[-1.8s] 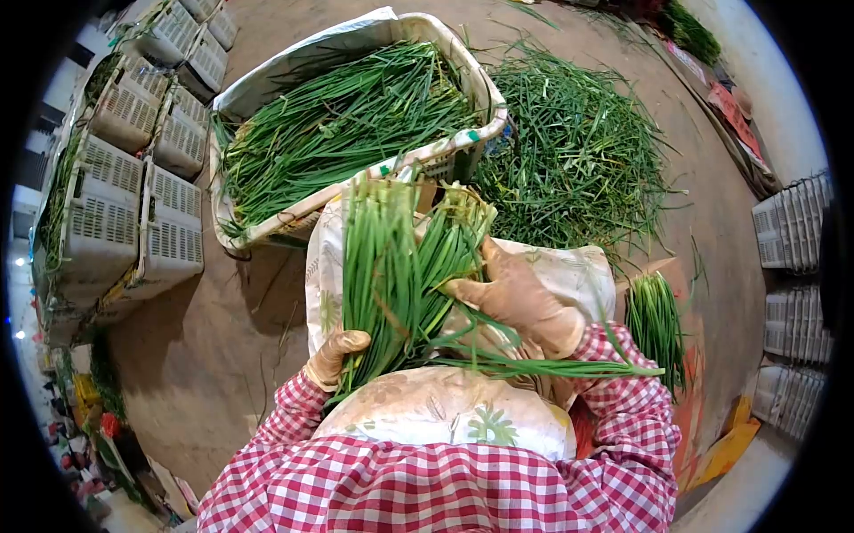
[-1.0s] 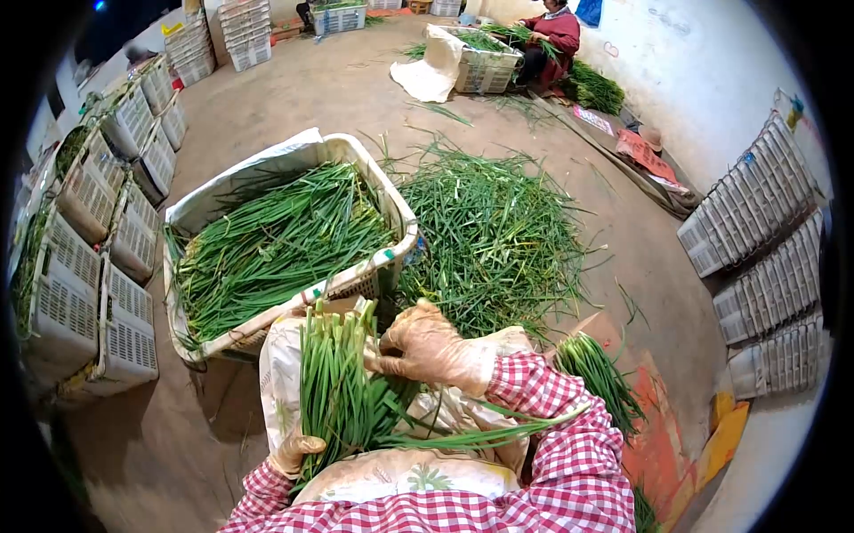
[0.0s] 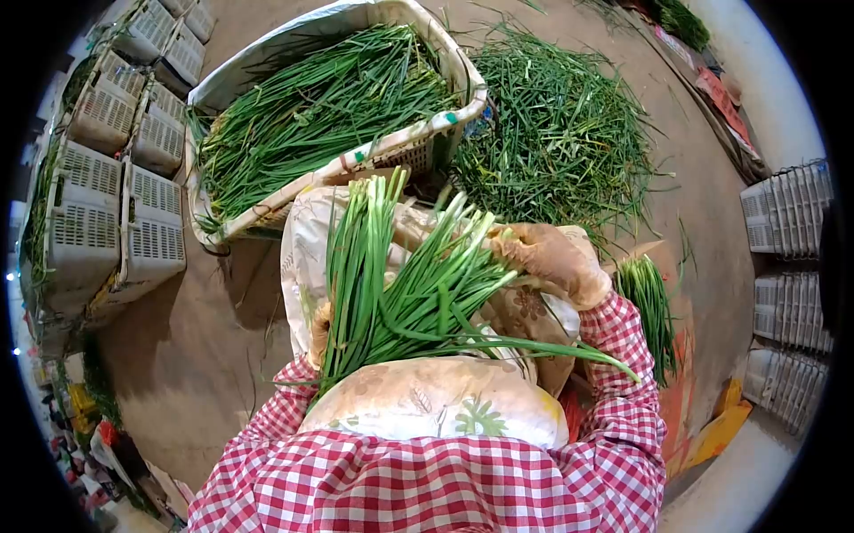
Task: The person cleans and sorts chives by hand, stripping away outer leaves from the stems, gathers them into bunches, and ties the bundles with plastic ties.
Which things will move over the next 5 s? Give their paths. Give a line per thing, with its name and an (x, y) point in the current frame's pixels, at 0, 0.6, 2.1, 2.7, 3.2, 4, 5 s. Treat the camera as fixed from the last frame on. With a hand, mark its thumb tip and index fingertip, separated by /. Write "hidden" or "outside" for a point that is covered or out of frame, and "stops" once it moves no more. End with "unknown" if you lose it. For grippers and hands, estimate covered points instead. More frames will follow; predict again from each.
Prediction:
bunch of green chives: (394, 286) (388, 283) (384, 290) (375, 288) (381, 289) (396, 283) (388, 283)
left hand: (323, 310)/(352, 299) (323, 320)/(351, 305) (325, 323)/(349, 301) (316, 335)/(339, 311) (323, 335)/(344, 309) (333, 336)/(353, 306) (335, 338)/(351, 305)
right hand: (498, 233)/(494, 231) (462, 256)/(473, 219) (474, 290)/(462, 271) (579, 197)/(592, 176) (559, 220)/(553, 213) (563, 153)/(555, 156) (481, 221)/(477, 232)

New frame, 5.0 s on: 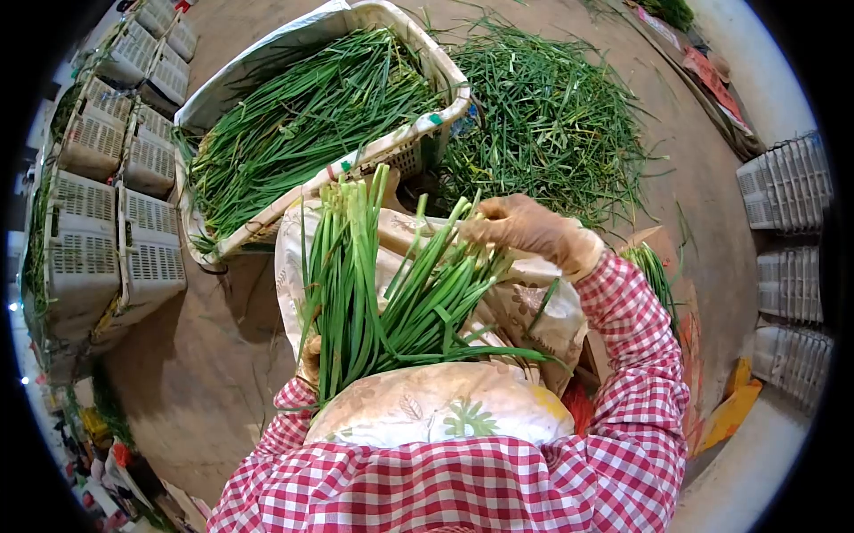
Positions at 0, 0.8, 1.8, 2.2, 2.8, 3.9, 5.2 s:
bunch of green chives: (383, 290) (392, 291) (392, 283) (388, 292) (390, 287) (388, 294) (407, 294)
left hand: (333, 349)/(348, 314) (337, 344)/(352, 308) (366, 335)/(374, 293) (375, 357)/(389, 307) (388, 344)/(391, 307) (340, 310)/(369, 304) (362, 326)/(381, 317)
right hand: (467, 223)/(466, 234) (495, 256)/(495, 258) (547, 158)/(544, 128) (447, 271)/(441, 255) (422, 256)/(433, 272) (488, 172)/(476, 182) (503, 157)/(491, 146)

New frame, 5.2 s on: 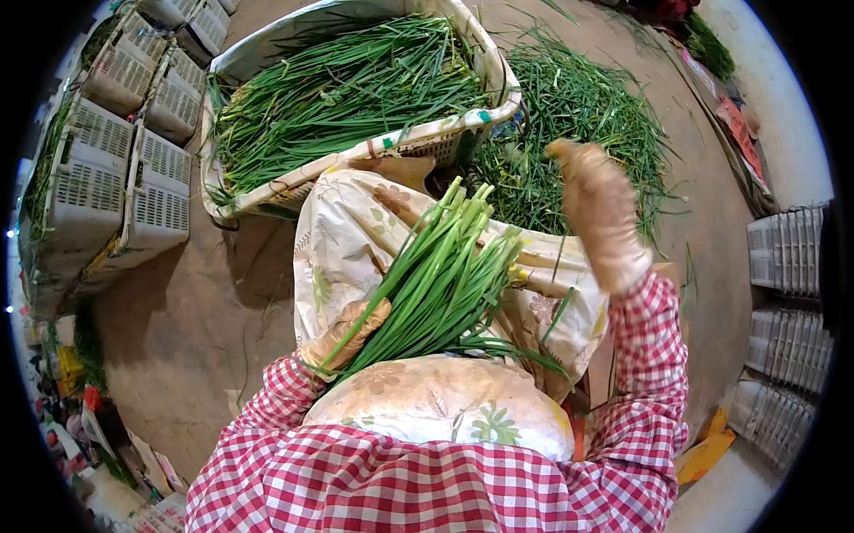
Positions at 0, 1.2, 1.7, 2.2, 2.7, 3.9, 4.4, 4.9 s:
bunch of green chives: (434, 282) (411, 278) (410, 279) (397, 280) (398, 262) (416, 262) (454, 231) (612, 182)
left hand: (384, 307)/(401, 301) (356, 292)/(400, 284) (346, 286)/(397, 281) (316, 284)/(368, 272) (322, 287)/(373, 273) (319, 288)/(367, 271) (447, 269)/(443, 227) (569, 395)/(645, 311)
right hand: (558, 168)/(549, 155) (498, 204)/(485, 202) (468, 231)/(460, 207) (647, 150)/(655, 130) (474, 336)/(476, 322) (566, 251)/(552, 259) (439, 308)/(423, 257) (636, 194)/(587, 181)

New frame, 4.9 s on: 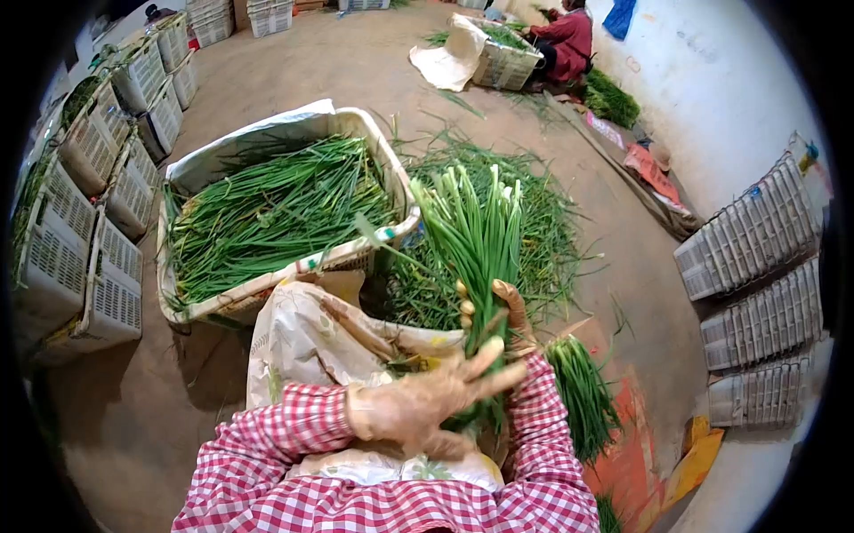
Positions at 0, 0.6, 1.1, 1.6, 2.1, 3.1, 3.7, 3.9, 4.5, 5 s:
bunch of green chives: (486, 273) (506, 323) (516, 361) (499, 383) (491, 385) (512, 376) (511, 394) stops
left hand: (473, 442)/(517, 366) (364, 379)/(384, 386) (354, 224)/(370, 226) (514, 320)/(522, 286) (508, 296)/(506, 295) (460, 302)/(457, 312) (453, 212)/(455, 227) (432, 130)/(422, 116) (494, 303)/(491, 318) (525, 276)/(525, 261)
right hand: (507, 278)/(466, 277) (530, 333)/(496, 341) (515, 382)/(505, 391) (494, 412)/(488, 399) (498, 417)/(484, 407) (521, 405)/(509, 419) (531, 422)/(511, 434) (533, 432)/(511, 442) (536, 423)/(510, 430) (538, 422)/(515, 427)

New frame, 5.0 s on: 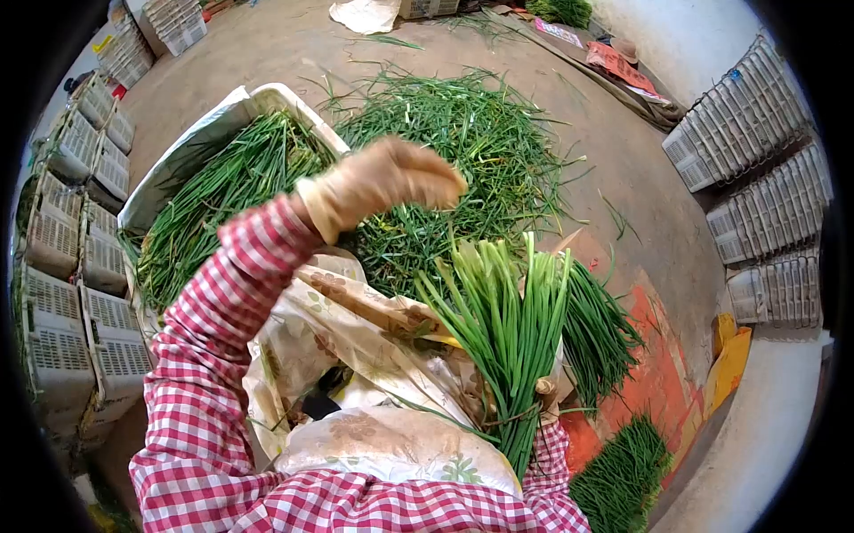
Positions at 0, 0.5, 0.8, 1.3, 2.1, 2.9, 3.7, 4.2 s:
bunch of green chives: (507, 340) (508, 346) (514, 340) (466, 294) (386, 304) (346, 299) (360, 301) (399, 320)
left hand: (456, 205)/(463, 184) (465, 198)/(468, 198) (325, 37)/(338, 37) (399, 264)/(450, 232) (326, 261)/(366, 229) (281, 249)/(362, 198) (310, 246)/(362, 186) (360, 236)/(374, 211)
right hand: (549, 361)/(525, 372) (536, 354)/(520, 353) (526, 352)/(516, 342) (458, 333)/(511, 282) (280, 223)/(311, 208) (377, 259)/(402, 249) (509, 17)/outside (362, 198)/(394, 179)

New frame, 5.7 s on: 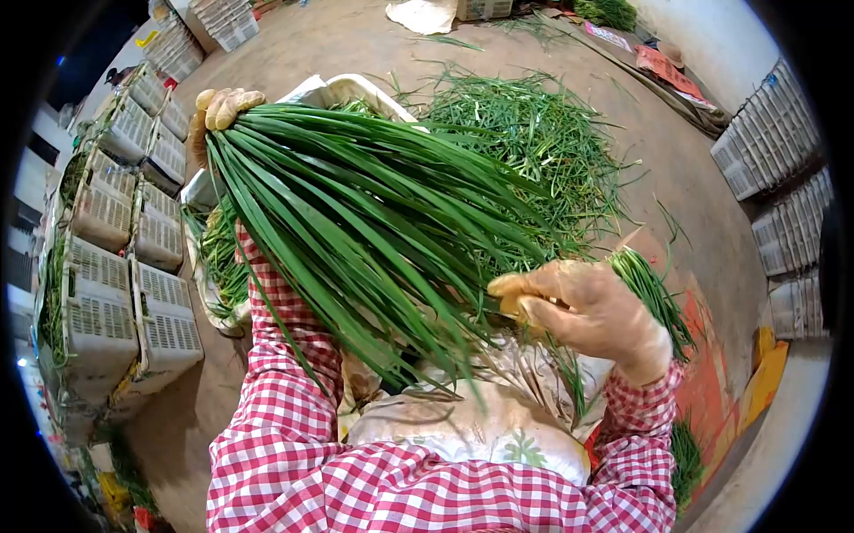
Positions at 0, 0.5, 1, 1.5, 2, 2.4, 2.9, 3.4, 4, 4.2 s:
bunch of green chives: (367, 207) (361, 211) (358, 217) (357, 221) (365, 218) (370, 225) (369, 230) (375, 230) (378, 226) (377, 221)
left hand: (192, 113)/(197, 115) (216, 124)/(221, 120) (223, 142)/(227, 133) (216, 140)/(219, 129) (223, 136)/(226, 122) (225, 150)/(227, 140) (232, 146)/(236, 135) (241, 149)/(245, 136) (265, 129)/(269, 125) (266, 120)/(274, 112)
right hand: (528, 296)/(514, 279) (466, 206)/(465, 171) (612, 156)/(580, 151) (506, 285)/(481, 267) (453, 278)/(454, 251) (472, 309)/(467, 274) (465, 267)/(448, 269) (452, 303)/(445, 285) (583, 198)/(584, 162) (457, 307)/(481, 214)

